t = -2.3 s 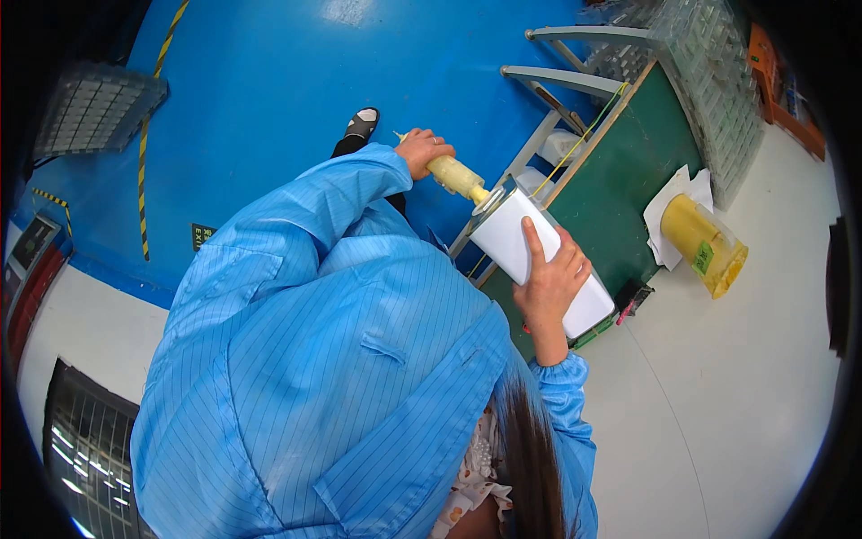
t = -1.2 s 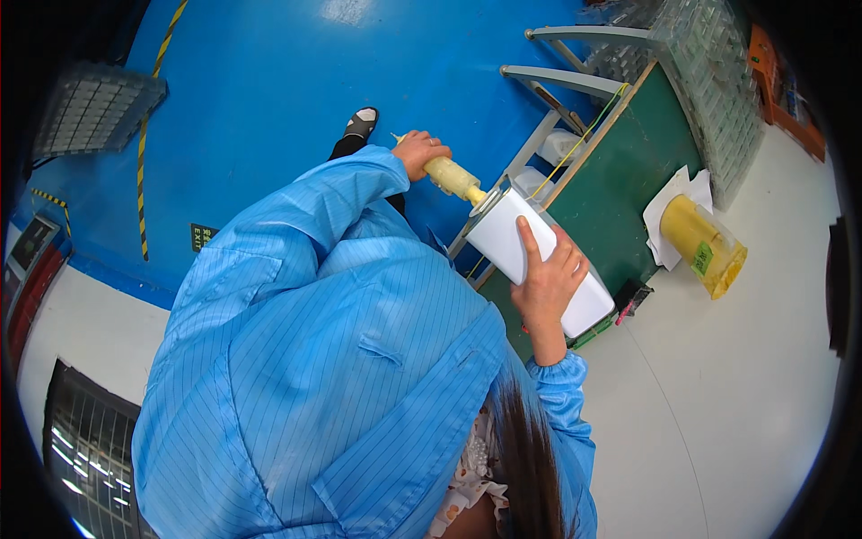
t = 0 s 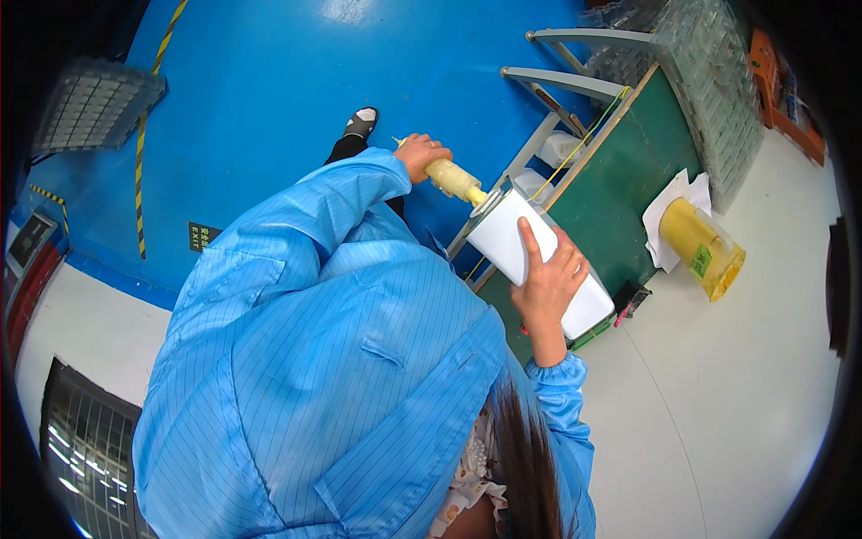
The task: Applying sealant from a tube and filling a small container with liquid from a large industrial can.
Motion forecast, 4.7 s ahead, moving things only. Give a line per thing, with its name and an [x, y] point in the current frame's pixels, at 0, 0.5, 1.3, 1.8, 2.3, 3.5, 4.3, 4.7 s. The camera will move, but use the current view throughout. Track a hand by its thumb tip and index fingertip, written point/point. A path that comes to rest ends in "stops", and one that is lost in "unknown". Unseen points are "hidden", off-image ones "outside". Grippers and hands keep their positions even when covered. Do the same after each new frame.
white rectangular metal can: [537, 258] [537, 259] [539, 256] [535, 258] [535, 256] [534, 256] [549, 259] [557, 273]
yellow sealant syringe tube: [443, 172] [442, 173] [441, 173] [443, 173] [443, 173] [442, 176] [446, 185] [466, 207]
left hand: [424, 172]/[446, 160] [427, 173]/[447, 163] [426, 172]/[445, 164] [425, 172]/[447, 163] [424, 172]/[446, 164] [425, 178]/[445, 168] [435, 190]/[451, 179] [454, 213]/[474, 201]

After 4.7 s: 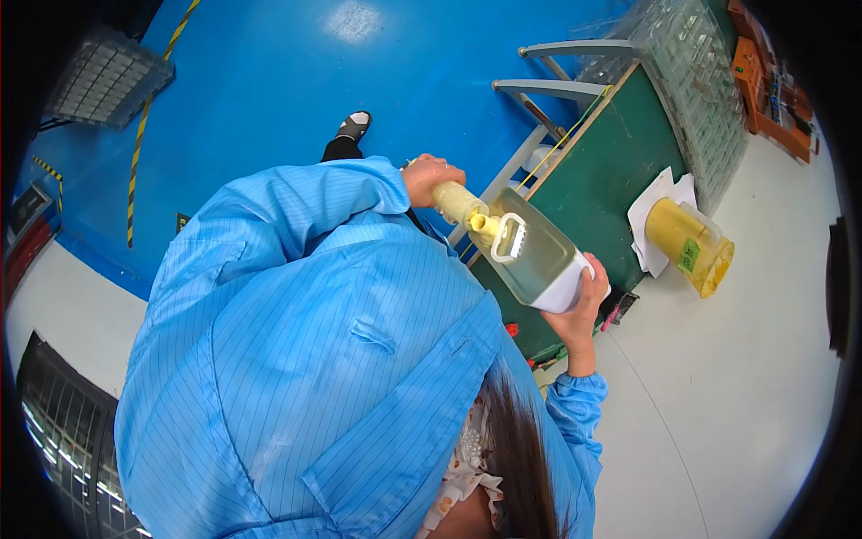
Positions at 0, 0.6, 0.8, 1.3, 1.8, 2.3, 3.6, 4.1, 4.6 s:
white rectangular metal can: [540, 256] [534, 243] [530, 240] [527, 240] stops
yellow sealant syringe tube: [448, 197] [444, 179] [440, 174] stops
left hand: [437, 203]/[456, 191] [431, 183]/[450, 171] [423, 177]/[441, 166] stops
right hand: [542, 297]/[580, 263] [533, 285]/[569, 240] [522, 275]/[551, 228] [513, 267]/[537, 214] [509, 264]/[527, 207] [507, 262]/[525, 205] stops

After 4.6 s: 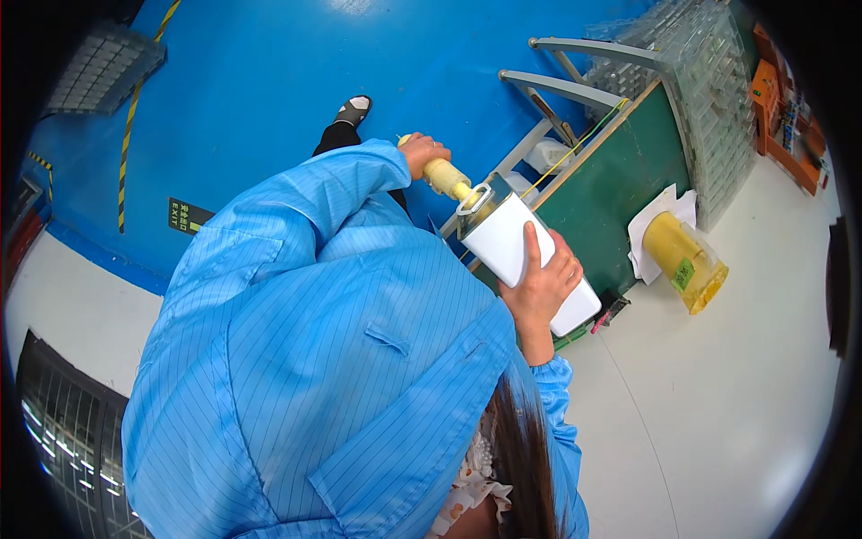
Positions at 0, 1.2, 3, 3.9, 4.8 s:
white rectangular metal can: [527, 252] [526, 254] [532, 254] [533, 255] [554, 287]
yellow sealant syringe tube: [438, 171] [440, 173] [451, 182] hidden [486, 221]
left hand: [420, 174]/[442, 164] [424, 176]/[445, 168] [439, 184]/[458, 176] unknown
right hand: [506, 270]/[527, 224] [509, 271]/[528, 225] [508, 287]/[555, 250] [492, 260]/[545, 221] [539, 316]/[608, 293]

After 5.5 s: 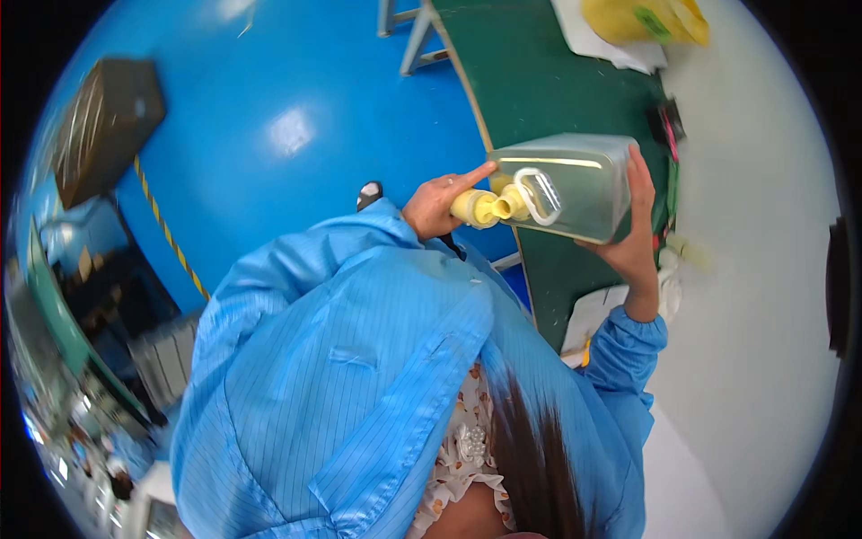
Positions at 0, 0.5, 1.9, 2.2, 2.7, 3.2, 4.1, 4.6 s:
yellow sealant syringe tube: [470, 206] [431, 200] [486, 199] [489, 200] [494, 199] [495, 199] [507, 196] [558, 184]
thin green stick: hidden [603, 293] hidden [526, 211] [521, 215] [523, 220] [529, 218] [591, 213]
left hand: [468, 215]/[487, 169] [443, 207]/[449, 158] [482, 209]/[505, 158] [483, 207]/[508, 159] [487, 208]/[512, 158] [489, 207]/[514, 157] [508, 207]/[526, 153] [548, 197]/[581, 153]
right hand: [571, 230]/[624, 161] [586, 286]/[590, 287] [537, 233]/[536, 228] [533, 224]/[532, 218] [531, 231]/[530, 230] [533, 237]/[531, 237] [534, 240]/[538, 233] [590, 231]/[598, 228]

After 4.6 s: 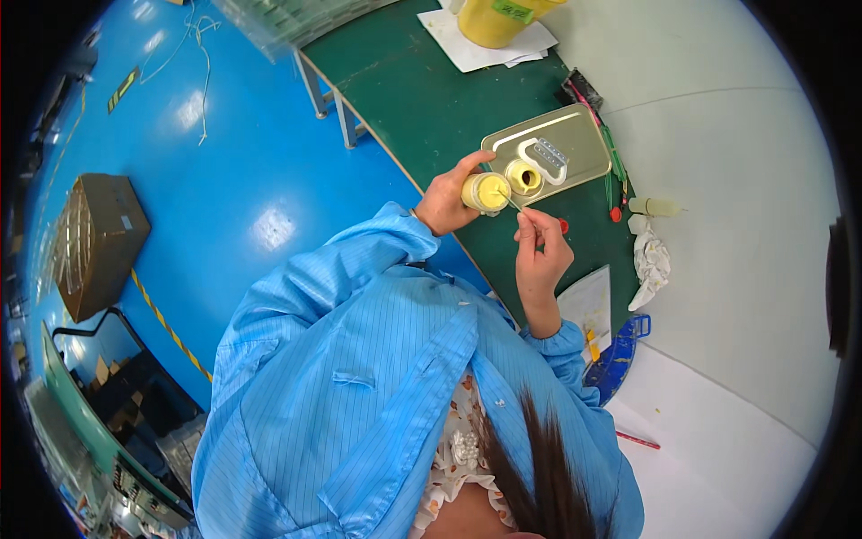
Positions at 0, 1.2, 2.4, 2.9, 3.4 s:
yellow sealant syringe tube: [482, 193] [521, 168] [508, 183] [498, 186] [491, 191]
thin green stick: [513, 203] [570, 171] [574, 157] [588, 139] [592, 138]
left hand: [481, 208]/[489, 156] [511, 189]/[525, 137] [500, 207]/[506, 162] [495, 210]/[497, 164] [491, 213]/[492, 170]
right hand: [520, 220]/[524, 214] [575, 190]/[578, 188] [589, 165]/[581, 166] [599, 151]/[591, 154] [609, 152]/[599, 154]

